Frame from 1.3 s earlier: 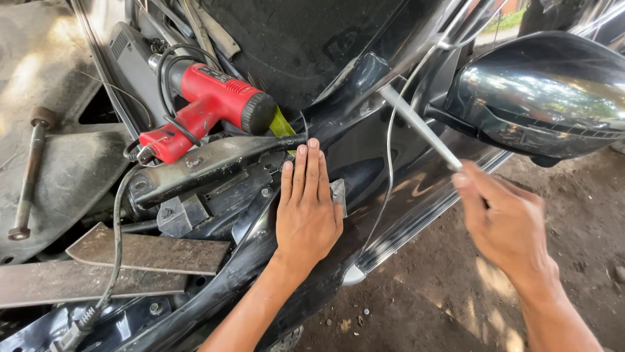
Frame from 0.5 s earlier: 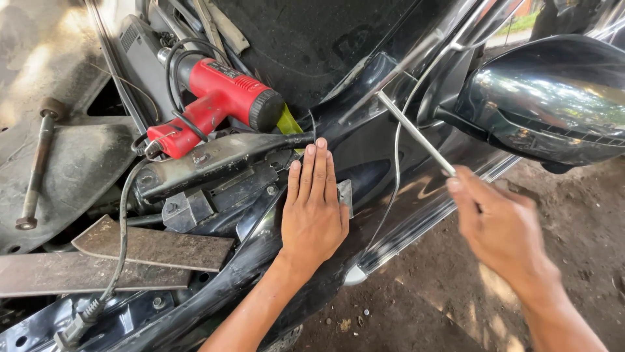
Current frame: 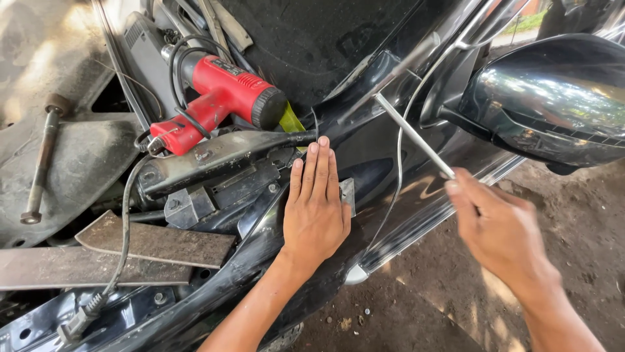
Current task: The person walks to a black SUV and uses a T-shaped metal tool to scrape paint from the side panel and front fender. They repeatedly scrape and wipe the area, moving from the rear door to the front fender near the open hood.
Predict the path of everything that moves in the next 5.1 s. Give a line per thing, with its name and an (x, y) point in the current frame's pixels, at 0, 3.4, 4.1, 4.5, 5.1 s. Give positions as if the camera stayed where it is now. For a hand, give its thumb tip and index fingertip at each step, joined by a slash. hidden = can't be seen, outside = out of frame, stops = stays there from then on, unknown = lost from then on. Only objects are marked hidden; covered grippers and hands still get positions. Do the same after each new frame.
T-shaped metal tool: (380, 98) (123, 305) (121, 339) outside outside
gray sandpaper piece: (347, 196) (380, 125) outside outside outside
left hand: (346, 196)/(327, 148) (175, 341)/outside outside outside outside
right hand: (452, 189)/(452, 176) (358, 144)/(339, 103) (240, 321)/(254, 270) outside/(172, 305) outside/(195, 295)

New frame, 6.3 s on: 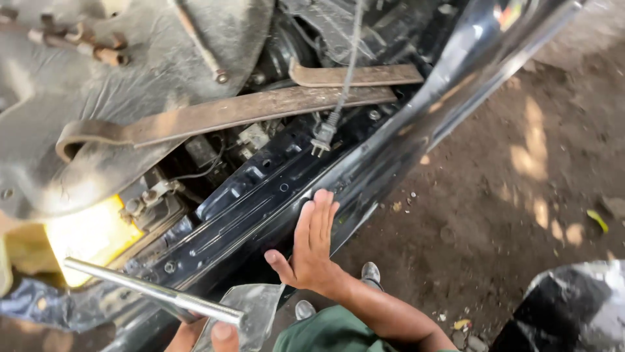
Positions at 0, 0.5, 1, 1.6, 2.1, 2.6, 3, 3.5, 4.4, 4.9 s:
T-shaped metal tool: (151, 291) (186, 274) (408, 210) (446, 202) (418, 259) (412, 234) (387, 229) (397, 225) (496, 196) (503, 127)
gray sandpaper piece: (244, 315) (266, 322) (424, 312) (392, 207) (316, 246) (328, 240) (329, 236) (329, 231) (417, 240) (419, 228)
left hand: (210, 315)/(210, 309) (248, 323)/(245, 313) (410, 305)/(405, 297) (385, 212)/(374, 210) (308, 245)/(296, 247) (322, 223)/(304, 240) (323, 222)/(307, 238) (322, 220)/(308, 237) (412, 252)/(402, 251) (368, 202)/(333, 196)
right hand: (273, 247)/(317, 199) (279, 255)/(320, 207) (399, 272)/(380, 271) (432, 251)/(422, 258) (395, 267)/(390, 276) (394, 256)/(392, 262) (395, 254)/(393, 254) (400, 245)/(397, 247) (416, 260)/(411, 243) (428, 219)/(428, 212)

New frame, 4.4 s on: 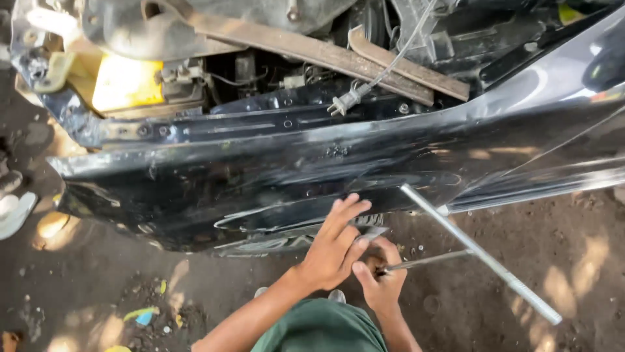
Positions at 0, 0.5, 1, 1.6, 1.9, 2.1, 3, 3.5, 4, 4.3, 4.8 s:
T-shaped metal tool: (473, 248) (521, 192) (467, 196) (367, 216) (357, 215) (362, 216) (382, 264) (384, 249) (383, 250) (392, 263) (410, 258)
gray sandpaper piece: (369, 235) (387, 245) (360, 248) (220, 197) stops
left hand: (357, 242)/(351, 237) (351, 186)/(322, 161) (348, 220)/(325, 183) (305, 173)/(265, 170) (311, 174)/(269, 167) (310, 172)/(267, 168) (310, 171)/(266, 167) (310, 165)/(267, 163) (310, 169)/(267, 168) stops
right hand: (364, 264)/(369, 249) (400, 241)/(405, 236) (372, 245)/(375, 241) (363, 253)/(358, 256) (358, 248)/(356, 249) (359, 250)/(356, 257) (364, 254)/(361, 261) (366, 248)/(365, 259) (369, 246)/(366, 250) (376, 252)/(372, 254) (376, 250)/(373, 255)

